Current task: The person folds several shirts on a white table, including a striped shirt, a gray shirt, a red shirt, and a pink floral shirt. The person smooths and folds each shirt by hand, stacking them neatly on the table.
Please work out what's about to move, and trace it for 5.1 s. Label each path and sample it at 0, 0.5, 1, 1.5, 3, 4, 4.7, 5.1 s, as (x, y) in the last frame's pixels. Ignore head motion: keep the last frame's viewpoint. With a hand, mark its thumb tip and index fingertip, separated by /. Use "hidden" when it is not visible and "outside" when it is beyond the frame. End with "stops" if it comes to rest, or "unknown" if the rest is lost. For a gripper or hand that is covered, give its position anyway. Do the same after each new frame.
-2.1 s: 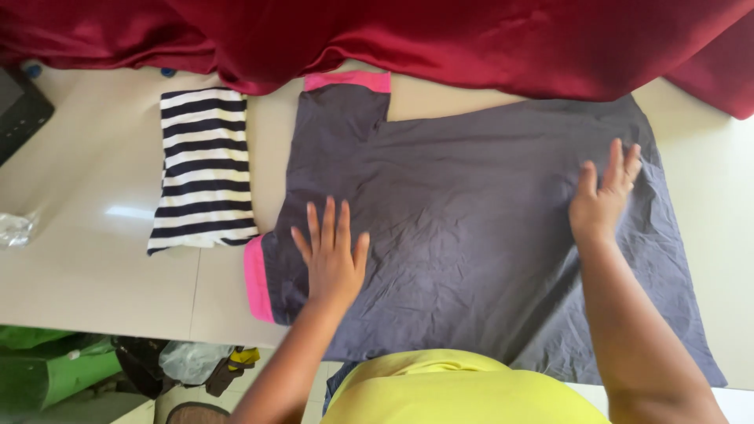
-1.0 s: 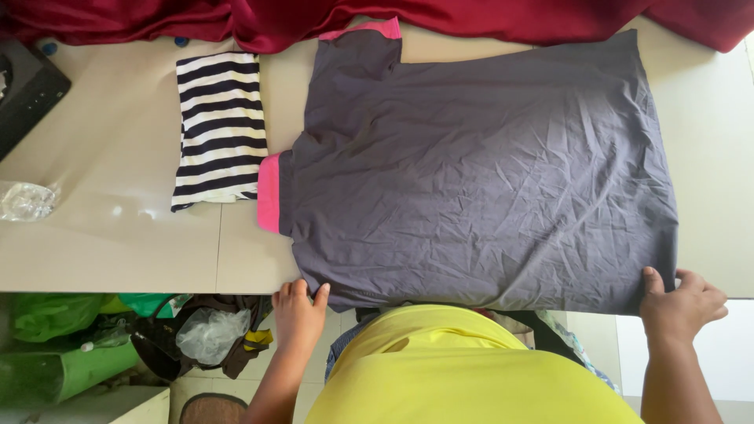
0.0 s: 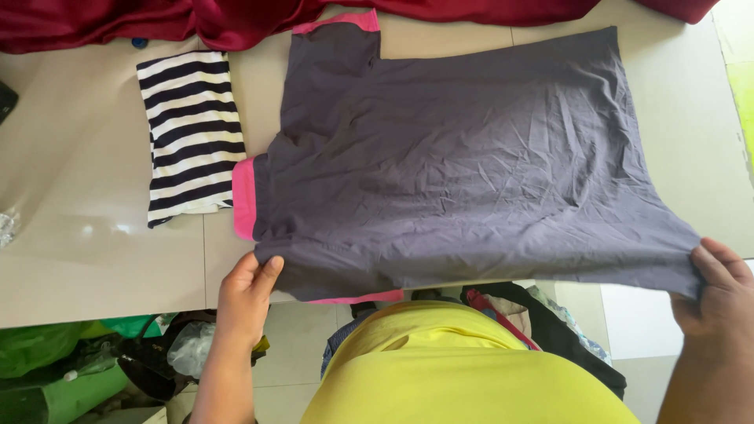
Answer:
gray shirt with pink collar and cuffs: (454, 177) (447, 163) (445, 159) (446, 169) (453, 163) (461, 173) (446, 174) (444, 179)
left hand: (279, 259)/(284, 255) (275, 193)/(256, 187) (301, 195)/(271, 181) (296, 186)/(277, 165) (305, 185)/(297, 187) (356, 200)/(342, 171) (288, 112)/(255, 87) (309, 101)/(271, 88)
right hand: (698, 255)/(707, 248) (690, 203)/(727, 186) (644, 210)/(654, 188) (667, 202)/(698, 188) (404, 201)/(397, 186) (620, 187)/(642, 169) (602, 112)/(641, 97) (595, 113)/(605, 103)

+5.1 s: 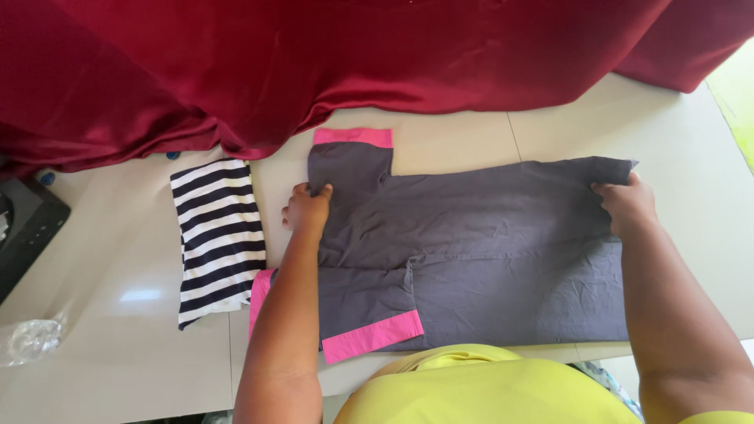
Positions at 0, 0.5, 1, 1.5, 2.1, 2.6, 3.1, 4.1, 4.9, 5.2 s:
gray shirt with pink collar and cuffs: (459, 253) (473, 256) (470, 285) (467, 286) (472, 290) (507, 285) (551, 289) (459, 290) (461, 289) (455, 295)
left hand: (332, 193)/(299, 183) (300, 199)/(300, 189) (308, 308)/(306, 294) (370, 273)/(352, 249) (393, 292)/(380, 262) (412, 289)/(398, 257) (390, 274)/(413, 262) (378, 282)/(383, 280) (373, 261)/(369, 261) (384, 273)/(365, 252)
right hand: (594, 183)/(603, 174) (657, 204)/(666, 197) (682, 282)/(651, 267) (648, 252)/(646, 237) (628, 269)/(671, 272) (697, 271)/(681, 267) unknown

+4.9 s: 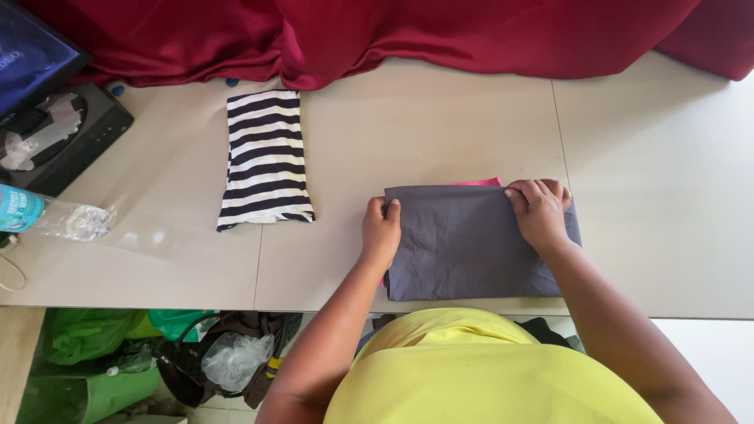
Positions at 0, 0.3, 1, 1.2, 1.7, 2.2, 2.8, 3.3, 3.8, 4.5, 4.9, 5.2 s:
gray shirt with pink collar and cuffs: (477, 240) (472, 242) (475, 249) (474, 252) (476, 245) (478, 239) (496, 224) (498, 185) (344, 178) (352, 186) (325, 148) (330, 159)
left hand: (397, 201)/(392, 203) (408, 210)/(393, 186) (432, 229)/(425, 202) (433, 229)/(426, 202) (428, 226)/(420, 200) (422, 225)/(412, 198) (463, 310)/(445, 242) (363, 270)/(353, 250) (285, 233)/(292, 230) (261, 219)/(248, 187) (237, 185)/(222, 161) (252, 198)/(233, 184)
right hand: (508, 193)/(509, 187) (506, 192)/(504, 184) (504, 195)/(506, 190) (482, 216)/(481, 194) (508, 219)/(513, 192) (568, 255)/(584, 237) (568, 236)/(558, 233) (484, 259)/(452, 231) (305, 138)/(302, 128) (309, 183)/(313, 156) (298, 159)/(313, 128) (315, 189)/(333, 150)

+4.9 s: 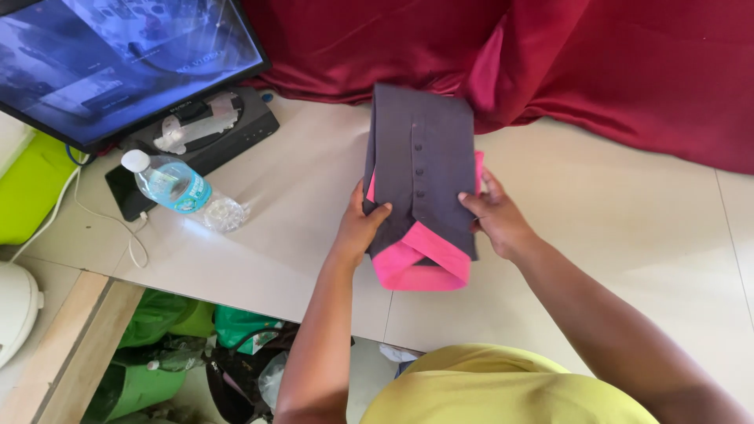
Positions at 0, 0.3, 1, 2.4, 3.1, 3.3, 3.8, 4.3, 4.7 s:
gray shirt with pink collar and cuffs: (422, 183) (420, 190) (411, 190) (327, 116) stops
left hand: (389, 210)/(372, 182) (381, 222)/(361, 203) (376, 236)/(361, 211) outside outside outside outside outside outside
right hand: (462, 199)/(474, 171) (452, 228)/(472, 193) (467, 246)/(471, 218) outside outside outside outside outside outside

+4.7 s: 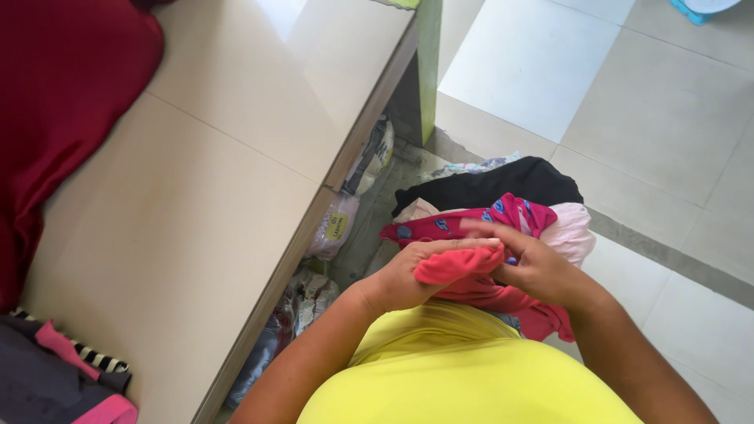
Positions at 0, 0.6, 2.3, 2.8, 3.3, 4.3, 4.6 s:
red T-shirt with triangle logo: (483, 280) (426, 282) (252, 384) (278, 335) (251, 224) (273, 221) (264, 212)
left hand: (466, 272)/(487, 245) (434, 290)/(426, 244) outside outside outside (163, 304)/(132, 314) (140, 286)/(111, 297)
right hand: (488, 262)/(471, 221) (405, 260)/(376, 246) unknown

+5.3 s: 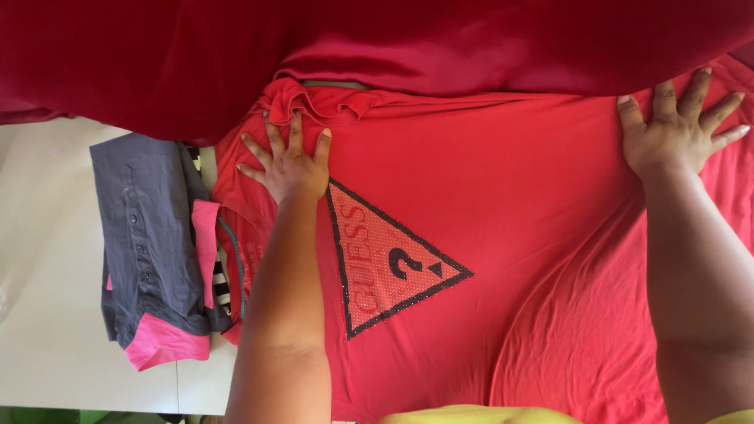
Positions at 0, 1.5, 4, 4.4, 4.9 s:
red T-shirt with triangle logo: (495, 253) (508, 283) (504, 289) (499, 251) (503, 258)
left hand: (329, 133)/(293, 113) (344, 357)/(311, 322) outside/(178, 416) (211, 322)/(214, 313) (222, 291)/(220, 292)
right hand: (623, 98)/(665, 73) (643, 332)/(676, 294) outside outside outside

